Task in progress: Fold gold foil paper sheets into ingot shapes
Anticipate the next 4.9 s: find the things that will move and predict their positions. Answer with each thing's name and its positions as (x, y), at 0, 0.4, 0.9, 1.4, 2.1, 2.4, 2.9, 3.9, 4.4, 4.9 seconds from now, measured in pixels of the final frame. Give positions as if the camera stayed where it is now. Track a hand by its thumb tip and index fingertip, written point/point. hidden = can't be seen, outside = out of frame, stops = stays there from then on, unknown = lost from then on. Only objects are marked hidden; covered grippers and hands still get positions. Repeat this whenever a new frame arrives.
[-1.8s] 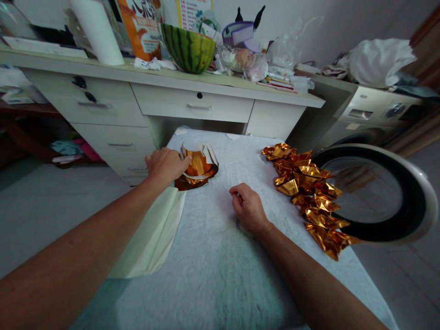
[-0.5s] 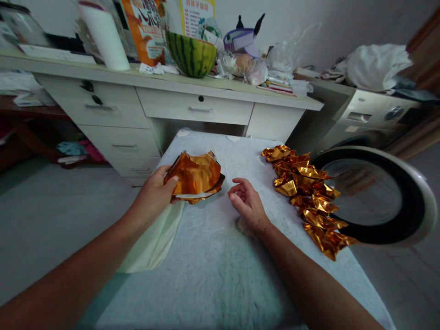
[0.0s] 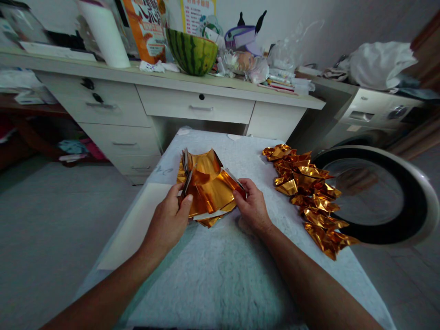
stack of curled gold foil sheets: (210, 193) (212, 199) (216, 200) (217, 200) (220, 198) (221, 198) (217, 200) (225, 195) (240, 187) (239, 188)
left hand: (193, 197)/(190, 185) (199, 203)/(196, 192) (203, 205)/(201, 192) (204, 202)/(201, 192) (207, 206)/(203, 190) (209, 205)/(203, 190) (208, 205)/(203, 190) (215, 204)/(209, 189) (194, 164)/(183, 161) (195, 166)/(186, 154)
right hand: (233, 193)/(234, 185) (233, 196)/(233, 185) (245, 186)/(243, 188) (258, 180)/(252, 186) (251, 183)/(257, 171) (244, 189)/(244, 179) (222, 208)/(223, 198) (238, 193)/(238, 182) (253, 187)/(252, 176) (258, 188)/(255, 175)

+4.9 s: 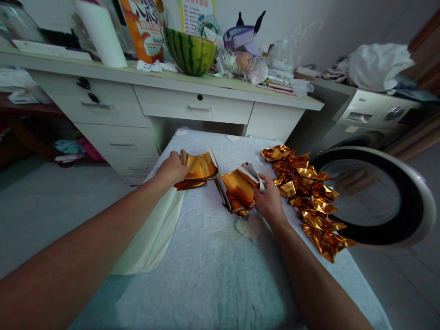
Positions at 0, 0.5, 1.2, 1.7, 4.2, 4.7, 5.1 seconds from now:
stack of curled gold foil sheets: (238, 190) (237, 191) (241, 204) (234, 192) (197, 163) (196, 162) (194, 146)
smaller stack of curled gold foil sheets: (199, 166) (201, 153) (230, 187) hidden hidden hidden hidden
single gold foil sheet: (190, 184) (190, 184) (190, 184) (190, 184) (185, 179) (155, 145) (183, 183)
left hand: (193, 167)/(184, 155) (194, 161)/(195, 155) (220, 190)/(215, 175) (223, 188)/(219, 180) (183, 154)/(181, 154) (140, 135)/(140, 134) (167, 166)/(165, 167)
right hand: (256, 189)/(254, 176) (251, 189)/(251, 178) (257, 180)/(248, 180) (241, 193)/(250, 175) (208, 167)/(210, 162) (207, 164)/(209, 160) (200, 163)/(203, 159)

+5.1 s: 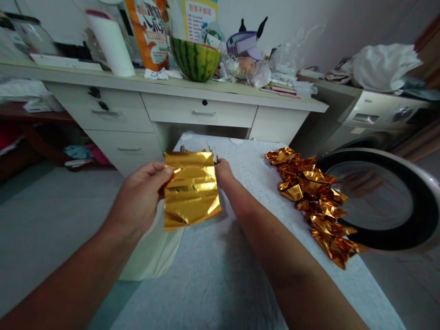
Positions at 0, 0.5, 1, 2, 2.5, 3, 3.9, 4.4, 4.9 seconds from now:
stack of curled gold foil sheets: (199, 150) (198, 164) stops
single gold foil sheet: (192, 189) (233, 217) (239, 211) (242, 211) (236, 210) (232, 210) (232, 209) (233, 216) (234, 218)
left hand: (175, 172)/(174, 173) (223, 199)/(219, 196) (228, 203)/(229, 197) (219, 211)/(228, 196) (221, 221)/(227, 221) (220, 215)/(218, 199) (230, 229)/(233, 216) (225, 214)/(223, 200) (224, 215)/(225, 213)
right hand: (206, 167)/(208, 163) (238, 170)/(231, 179) (250, 200)/(248, 193) (255, 202)/(254, 203) (244, 220)/(243, 220) (243, 213)/(244, 195) (246, 211)/(243, 200) (242, 220)/(240, 199) (243, 214)/(242, 202)

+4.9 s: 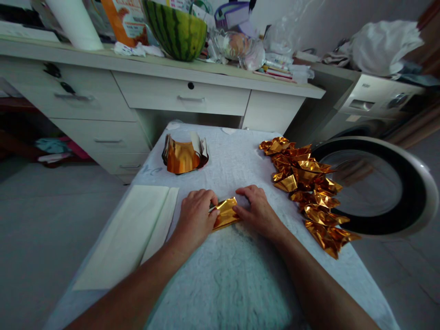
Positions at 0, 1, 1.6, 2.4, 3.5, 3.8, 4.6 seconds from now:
left hand: (215, 210)/(216, 207) (219, 204)/(219, 207) (220, 204)/(217, 205) (215, 200)/(217, 201) (212, 207)/(215, 210) (212, 207)/(214, 201) (221, 224)/(222, 215)
right hand: (235, 207)/(235, 194) (240, 197)/(241, 200) (244, 193)/(245, 200) (246, 193)/(248, 200) (240, 201)/(239, 207) (239, 202)/(240, 203) (230, 215)/(234, 208)

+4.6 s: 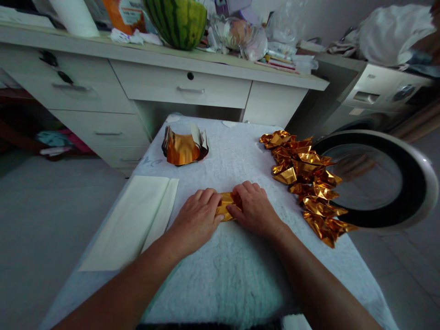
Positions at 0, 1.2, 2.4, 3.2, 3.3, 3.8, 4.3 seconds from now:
left hand: (220, 214)/(222, 206) (207, 217)/(223, 212) (220, 220)/(223, 219) (219, 219)/(224, 217) (219, 217)/(223, 218) (217, 214)/(217, 217) (215, 205)/(213, 210)
right hand: (229, 206)/(234, 199) (245, 210)/(232, 187) (237, 219)/(235, 212) (244, 213)/(237, 213) (244, 215)/(238, 215) (240, 212)/(239, 216) (239, 204)/(239, 210)

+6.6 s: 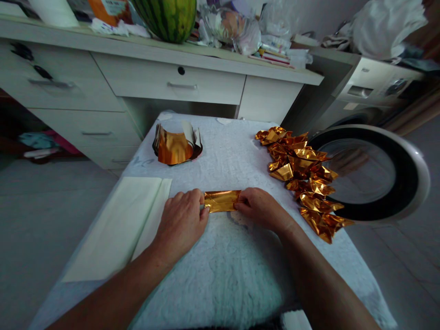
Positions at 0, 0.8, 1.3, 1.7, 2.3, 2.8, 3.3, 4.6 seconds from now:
left hand: (203, 208)/(202, 207) (214, 216)/(218, 214) (212, 220)/(217, 219) (205, 225)/(215, 214) (200, 228)/(213, 213) (202, 226)/(212, 218) (201, 226)/(211, 218) (200, 229)/(213, 215)
right hand: (238, 204)/(241, 211) (238, 203)/(242, 210) (235, 205)/(231, 212) (224, 205)/(226, 205) (214, 206)/(223, 200) (229, 205)/(230, 186) (240, 205)/(238, 174) (228, 207)/(223, 196)

